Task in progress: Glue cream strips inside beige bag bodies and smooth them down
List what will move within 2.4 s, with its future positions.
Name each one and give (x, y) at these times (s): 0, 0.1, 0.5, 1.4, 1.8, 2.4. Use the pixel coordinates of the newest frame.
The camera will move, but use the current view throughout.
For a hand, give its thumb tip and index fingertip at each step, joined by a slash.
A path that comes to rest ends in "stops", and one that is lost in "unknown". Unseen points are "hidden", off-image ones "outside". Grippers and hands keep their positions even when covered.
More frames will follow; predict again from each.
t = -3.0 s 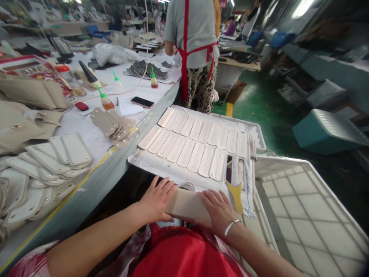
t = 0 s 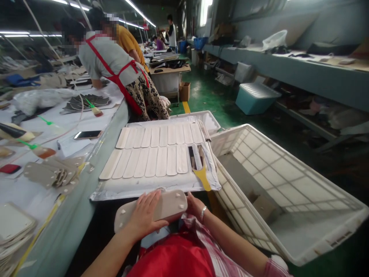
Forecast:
beige studded base panel: (153, 210) (150, 211) (155, 208) (140, 210) (88, 228) outside
beige bag body with handle: hidden hidden (155, 215) (142, 210) (146, 209) (150, 208)
left hand: (163, 221)/(160, 192) (152, 216)/(147, 193) (98, 221)/(107, 222) (118, 214)/(112, 228) unknown
right hand: (189, 190)/(182, 200) (190, 190)/(183, 198) (179, 199)/(181, 193) (144, 207)/(155, 213) (46, 274)/(77, 265) (46, 273)/(80, 265)

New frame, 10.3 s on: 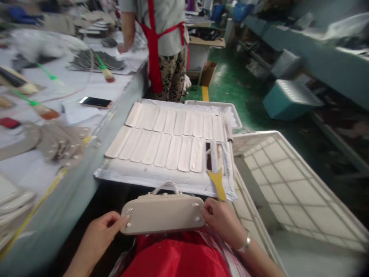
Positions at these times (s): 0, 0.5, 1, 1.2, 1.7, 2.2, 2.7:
beige studded base panel: (164, 215) (163, 214) (160, 217) (149, 222) (151, 224) (152, 218) (152, 223)
beige bag body with handle: (164, 208) (161, 205) (158, 209) (145, 216) (148, 217) (148, 212) (149, 217)
left hand: (130, 215)/(122, 228) (124, 213)/(117, 225) (123, 217)/(114, 225) (123, 218)/(114, 225) (118, 217)/(112, 225) stops

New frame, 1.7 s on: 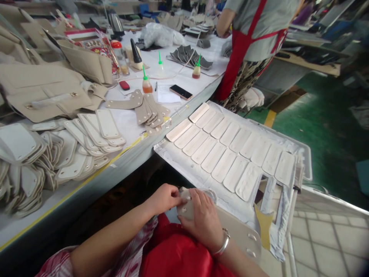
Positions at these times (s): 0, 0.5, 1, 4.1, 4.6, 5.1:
beige studded base panel: (219, 230) (219, 225) (219, 229) (229, 231) (228, 231) (225, 230)
beige bag body with handle: (216, 221) (216, 216) (216, 221) (228, 225) (226, 224) (222, 230)

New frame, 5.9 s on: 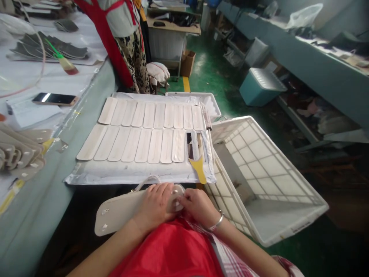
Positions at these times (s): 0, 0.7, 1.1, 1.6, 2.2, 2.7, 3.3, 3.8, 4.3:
beige studded base panel: (138, 209) (138, 207) (130, 210) (124, 214) (112, 212) (130, 211) (127, 210) (125, 211) (121, 215)
beige bag body with handle: (142, 208) (140, 205) (128, 208) (120, 210) (112, 225) (128, 206) (125, 204) (121, 207) (117, 212)
left hand: (178, 211)/(175, 186) (180, 211)/(175, 185) (83, 221)/(85, 224) (80, 215)/(83, 225) (91, 204)/(82, 222) (85, 218)/(83, 231) (88, 219)/(85, 230) (90, 220)/(80, 230) (85, 222)/(78, 229)
right hand: (179, 197)/(186, 205) (178, 194)/(188, 200) (133, 226)/(132, 193) (109, 232)/(109, 197) (121, 221)/(129, 187) (120, 229)/(119, 194) (115, 229)/(114, 198) (113, 228)/(111, 199) (92, 234)/(95, 205)

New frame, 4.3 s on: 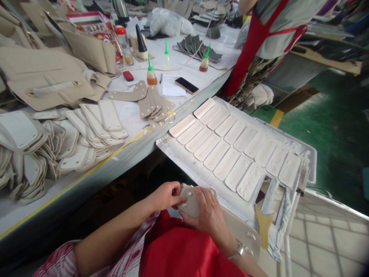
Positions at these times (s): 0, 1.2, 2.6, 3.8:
beige studded base panel: (219, 222) (218, 215) (219, 222) (221, 224)
beige bag body with handle: (216, 216) (216, 208) (216, 215) (219, 227)
left hand: (188, 199)/(178, 197) (185, 198)/(177, 198) (185, 198)/(180, 194) (190, 202)/(200, 184)
right hand: (184, 210)/(193, 189) (186, 210)/(195, 189) (181, 210)/(190, 186) (212, 236)/(220, 206)

